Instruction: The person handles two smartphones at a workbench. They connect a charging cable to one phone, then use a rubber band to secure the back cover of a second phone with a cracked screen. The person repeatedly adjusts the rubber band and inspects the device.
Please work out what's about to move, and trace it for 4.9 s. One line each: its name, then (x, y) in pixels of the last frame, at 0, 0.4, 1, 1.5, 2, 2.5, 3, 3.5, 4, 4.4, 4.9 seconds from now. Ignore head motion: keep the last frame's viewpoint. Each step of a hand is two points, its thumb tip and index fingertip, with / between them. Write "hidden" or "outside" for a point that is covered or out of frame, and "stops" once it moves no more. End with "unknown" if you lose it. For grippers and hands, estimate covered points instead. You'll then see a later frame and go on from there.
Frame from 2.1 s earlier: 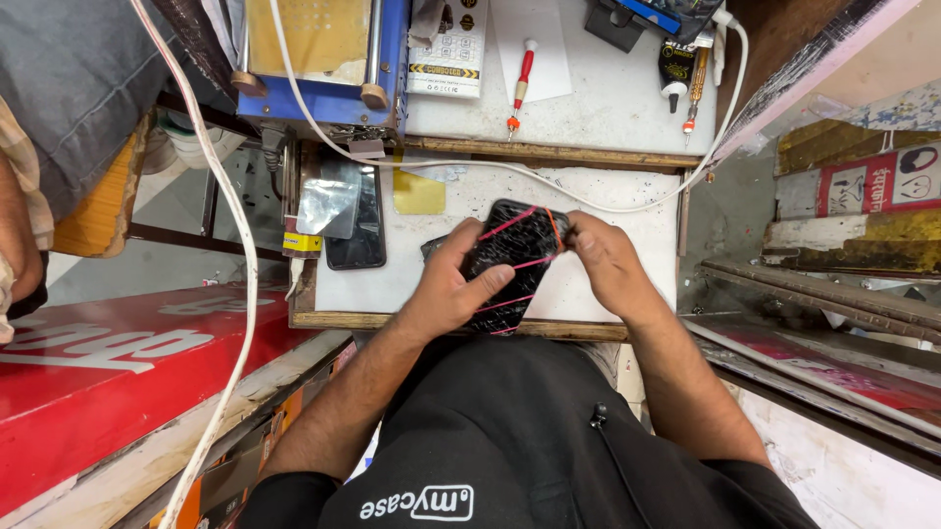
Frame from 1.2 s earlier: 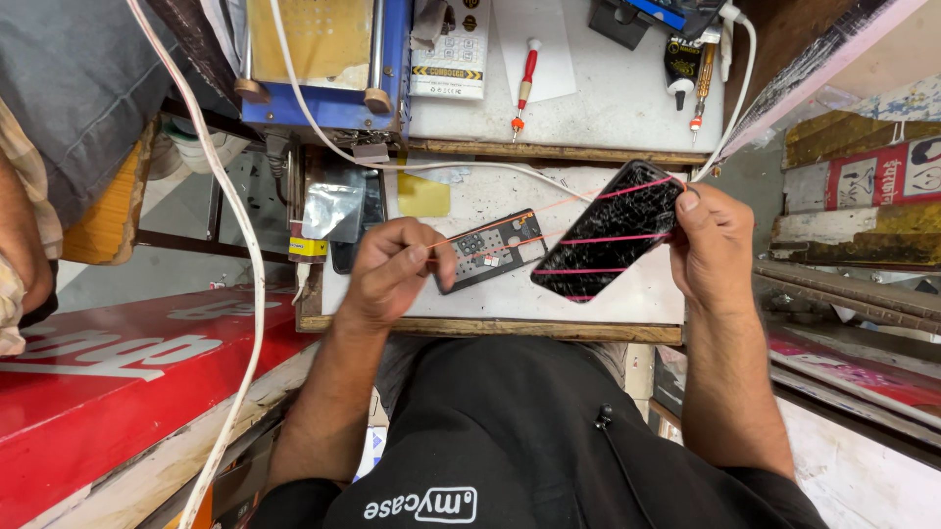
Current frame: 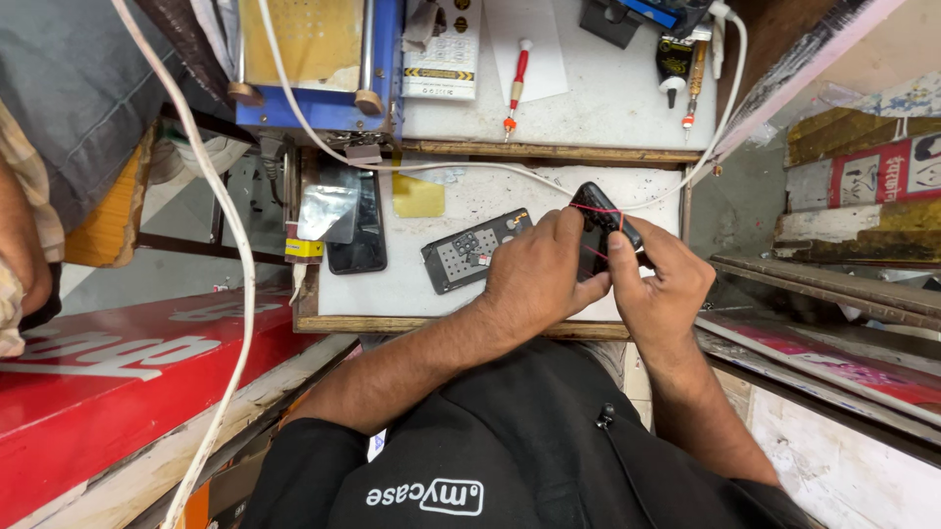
cracked-screen smartphone with pink band: (603, 232) (605, 252) (649, 241) (622, 222) (608, 214) (605, 223) (571, 225) (589, 200) (671, 172) (566, 224) (573, 237)
orange rubber band: (615, 219) (613, 242) (579, 243) (622, 210) (616, 193) (611, 201) (570, 222) (582, 204) (636, 208) (548, 235) (559, 251)
left hand: (608, 280)/(571, 227) (602, 306)/(585, 236) (529, 293)/(506, 290) (584, 273)/(580, 270) (562, 243)/(547, 242) (596, 303)/(579, 271) (551, 280)/(536, 261) (542, 251)/(519, 249) (518, 268)/(518, 267) (538, 260)/(531, 236) (534, 254)/(527, 253)
right hand: (617, 236)/(627, 215) (619, 275)/(606, 184) (669, 230)/(674, 160) (604, 212)/(667, 175) (613, 216)/(633, 187) (603, 214)/(624, 206) (616, 233)/(626, 189) (594, 222)/(591, 208) (658, 200)/(677, 171) (579, 244)/(576, 219) (593, 251)/(589, 237)

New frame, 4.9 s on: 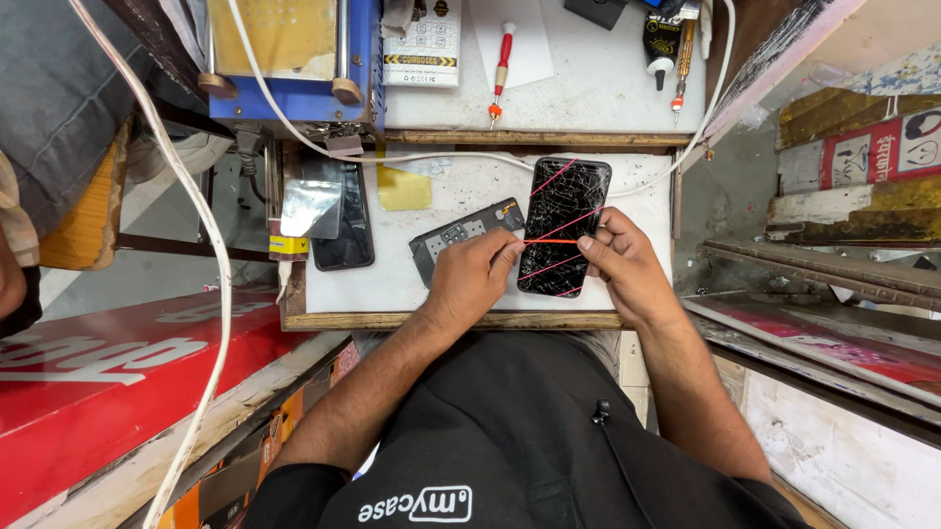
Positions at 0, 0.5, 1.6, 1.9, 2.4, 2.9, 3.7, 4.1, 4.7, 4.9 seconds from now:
cracked-screen smartphone with pink band: (563, 226) (591, 209) (558, 218) (549, 234) (511, 264) (536, 271) (549, 247) (526, 239) (542, 228) (547, 226)
orange rubber band: (550, 241) (370, 257) (250, 262) (219, 264) hidden hidden hidden hidden hidden hidden
dark grey phone inner back frame: (462, 237) (462, 237) (462, 237) (462, 237) (462, 237) (462, 237) (426, 216) (419, 221) stops
left hand: (524, 245)/(517, 243) (352, 268)/(345, 277) (251, 278)/(233, 287) (249, 287)/(209, 281) (494, 275)/(491, 250) (515, 278)/(507, 246) (444, 256)/(409, 212) (514, 252)/(507, 225) (520, 241)/(514, 219) (529, 238)/(526, 219)
right hand: (584, 239)/(579, 225) (614, 218)/(611, 211) (581, 229)/(572, 213) (576, 242)/(566, 229) (545, 272)/(539, 254) (568, 271)/(559, 257) (571, 250)/(560, 236) (540, 247)/(534, 228) (565, 229)/(564, 217) (567, 232)/(565, 216)

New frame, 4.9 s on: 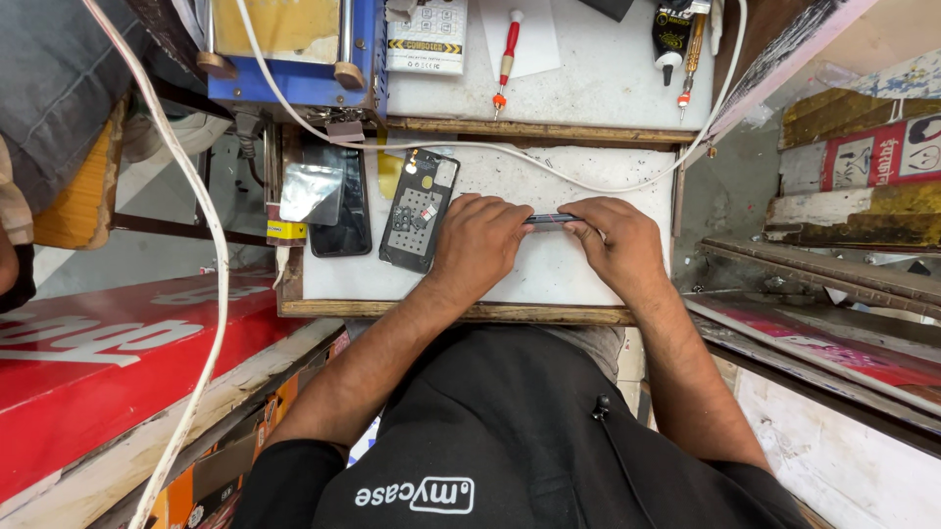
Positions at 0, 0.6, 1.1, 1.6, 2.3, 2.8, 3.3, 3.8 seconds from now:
silvery plastic pouch: (312, 188) (312, 188) (312, 188) (312, 188) (301, 169) (175, 63) outside hidden
left hand: (529, 230)/(527, 211) (571, 232)/(563, 217) (573, 228)/(560, 228) (574, 228)/(560, 222) (309, 201)/(276, 157) (175, 103)/(174, 104) (167, 34)/(158, 16) (214, 108)/(202, 85)
right hand: (567, 226)/(566, 209) (579, 226)/(579, 211) stops

